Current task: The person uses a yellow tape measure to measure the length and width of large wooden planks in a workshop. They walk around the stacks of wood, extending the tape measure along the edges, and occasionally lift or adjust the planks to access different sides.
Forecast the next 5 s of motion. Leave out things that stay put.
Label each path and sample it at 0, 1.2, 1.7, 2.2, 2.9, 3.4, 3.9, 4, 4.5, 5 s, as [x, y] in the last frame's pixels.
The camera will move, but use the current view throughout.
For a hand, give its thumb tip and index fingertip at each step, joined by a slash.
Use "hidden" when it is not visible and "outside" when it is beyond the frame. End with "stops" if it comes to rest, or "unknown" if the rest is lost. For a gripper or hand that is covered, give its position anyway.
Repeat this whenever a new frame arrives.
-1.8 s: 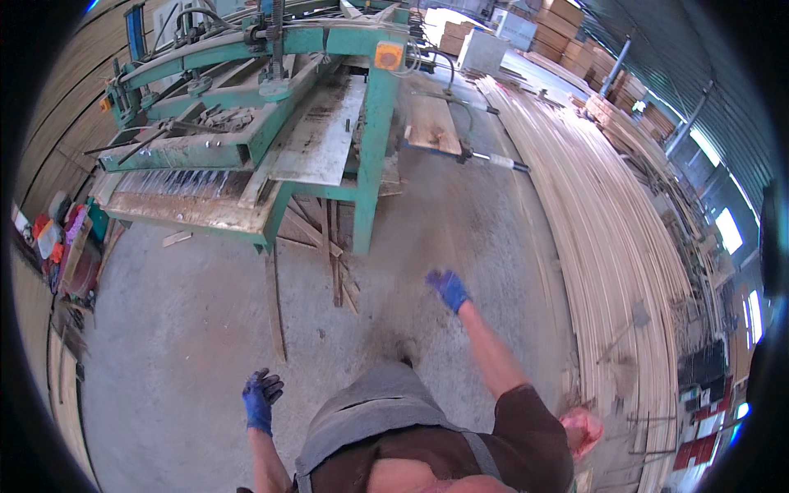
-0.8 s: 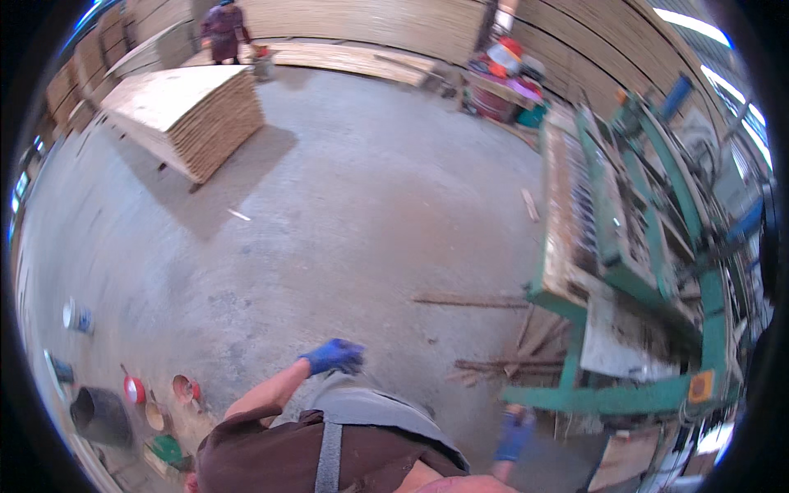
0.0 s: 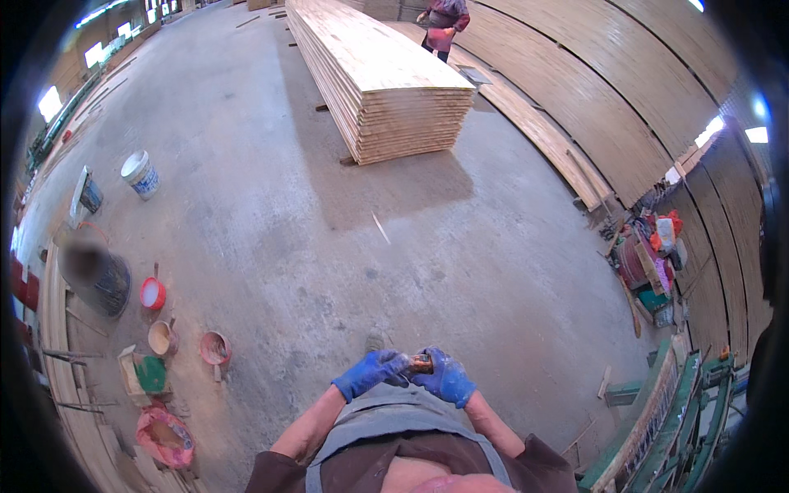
yellow tape measure: [420, 364] [337, 121] [349, 107] [382, 89] [409, 91] [409, 93] [361, 86] [355, 91] stops
left hand: [404, 358]/[409, 367] [238, 87]/[236, 91] [259, 94]/[265, 99] [300, 75]/[301, 81] [295, 83]/[294, 89] [301, 77]/[300, 81] [307, 74]/[305, 79] [311, 71]/[308, 75] [302, 67]/[297, 73] [310, 60]/[305, 66]
right hand: [412, 378]/[419, 359] [341, 147]/[340, 149] [346, 104]/[351, 109] [380, 86]/[379, 91] [408, 89]/[407, 93] [408, 91]/[407, 94] [362, 83]/[363, 89] [355, 88]/[356, 94] stops

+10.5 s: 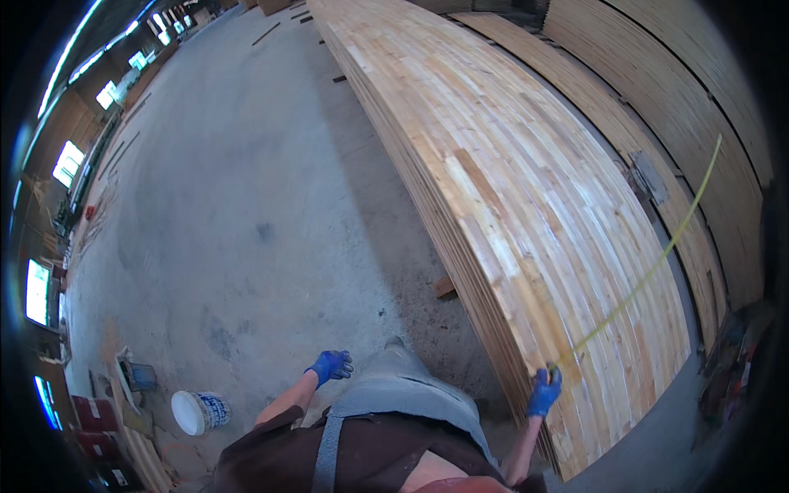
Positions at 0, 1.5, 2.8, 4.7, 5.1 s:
yellow tape measure: [551, 370] [344, 143] [301, 56] [297, 5] [307, 1]
left hand: [346, 352]/[351, 361] [259, 123]/[263, 127] [243, 79]/[246, 78] [268, 29]/[268, 30] [281, 13]/[282, 15]
right hand: [541, 372]/[547, 367] [338, 142]/[347, 144] [298, 56]/[302, 58] [297, 5]/[298, 6] [307, 1]/[306, 2]

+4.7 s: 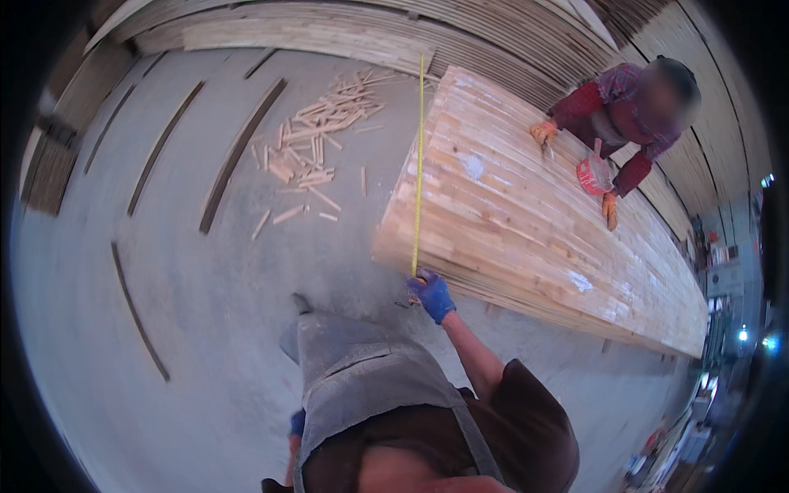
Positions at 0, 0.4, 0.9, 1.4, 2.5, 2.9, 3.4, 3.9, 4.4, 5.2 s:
yellow tape measure: [417, 282] [414, 222] [416, 211] [399, 227] [383, 270] [381, 269] [380, 270] [383, 272] [355, 262] [351, 282]
left hand: [310, 402]/[308, 399] [210, 280]/[219, 285] [234, 280]/[242, 290] [224, 261]/[233, 270] [212, 263]/[213, 276] [213, 262]/[214, 275] [215, 259]/[216, 273] [215, 260]/[216, 273] [221, 257]/[223, 270] [222, 284]/[228, 294]
right hand: [417, 282]/[418, 283] [407, 219]/[407, 226] [411, 209]/[414, 214] [392, 227]/[399, 232] [380, 266]/[384, 268] [379, 265]/[384, 266] [379, 265]/[385, 264] [378, 265]/[387, 265] [350, 258]/[360, 260] [344, 279]/[353, 277]

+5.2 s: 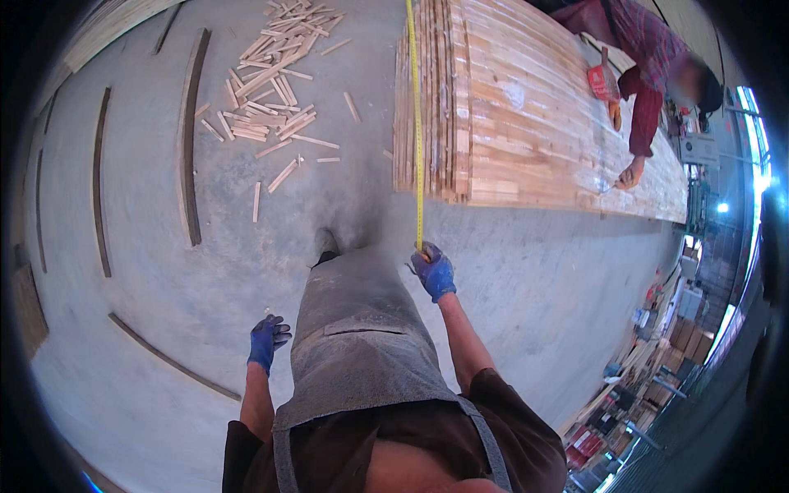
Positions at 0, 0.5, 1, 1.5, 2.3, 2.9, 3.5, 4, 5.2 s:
yellow tape measure: [422, 255] [423, 262] [475, 308] [458, 358] [437, 357] [458, 361] [443, 267] [418, 248] [435, 237]
large glued wooden panel: [586, 136] [586, 136] [586, 136] [545, 140] [565, 144] [563, 150] [577, 120] stops
left hand: [271, 315]/[282, 319] [271, 276]/[281, 282] [429, 184]/[424, 189] [441, 159]/[433, 173] [456, 159]/[442, 160] [455, 165]/[445, 170] [342, 249]/[334, 253] [303, 250]/[296, 243] [297, 250]/[293, 250]
right hand: [415, 256]/[419, 247] [415, 265]/[421, 255] [469, 307]/[474, 298] [456, 352]/[462, 348] [435, 354]/[438, 349] [453, 359]/[456, 353] [434, 270]/[441, 260] [410, 246]/[416, 240] [428, 235]/[434, 229]

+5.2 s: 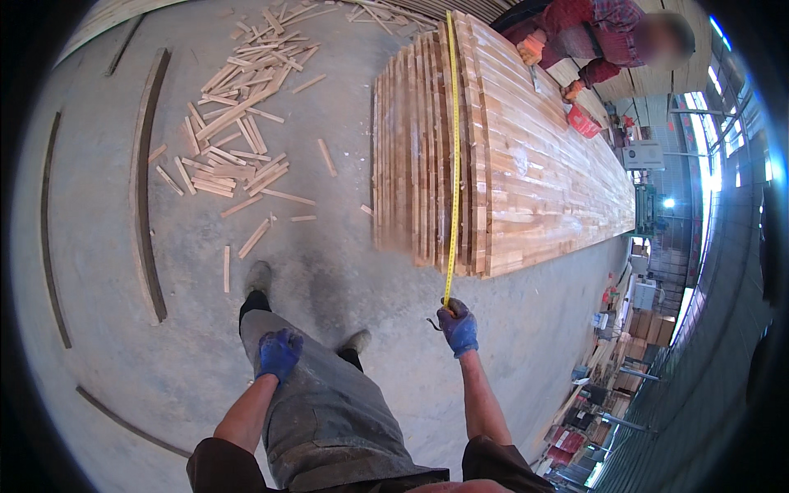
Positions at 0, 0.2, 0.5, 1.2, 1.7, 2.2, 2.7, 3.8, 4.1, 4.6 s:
yellow tape measure: [448, 311] [447, 304] [448, 301] [452, 301] [453, 298] [460, 294] [459, 293] [457, 292] [456, 291] [439, 287]
left hand: [300, 338]/[294, 337] [298, 338]/[293, 337] [298, 336]/[293, 335] [302, 332]/[296, 333] [300, 333]/[292, 335] [301, 338]/[292, 338] [302, 339]/[293, 335] [298, 340]/[291, 335] [293, 329]/[287, 325] [282, 341]/[276, 340]
right hand: [442, 310]/[445, 302] [442, 304]/[445, 296] [443, 302]/[446, 294] [447, 302]/[450, 293] [449, 298]/[453, 292] [457, 294]/[458, 290] [456, 292]/[458, 286] [452, 293]/[454, 284] [451, 293]/[452, 288] [436, 289]/[436, 285]

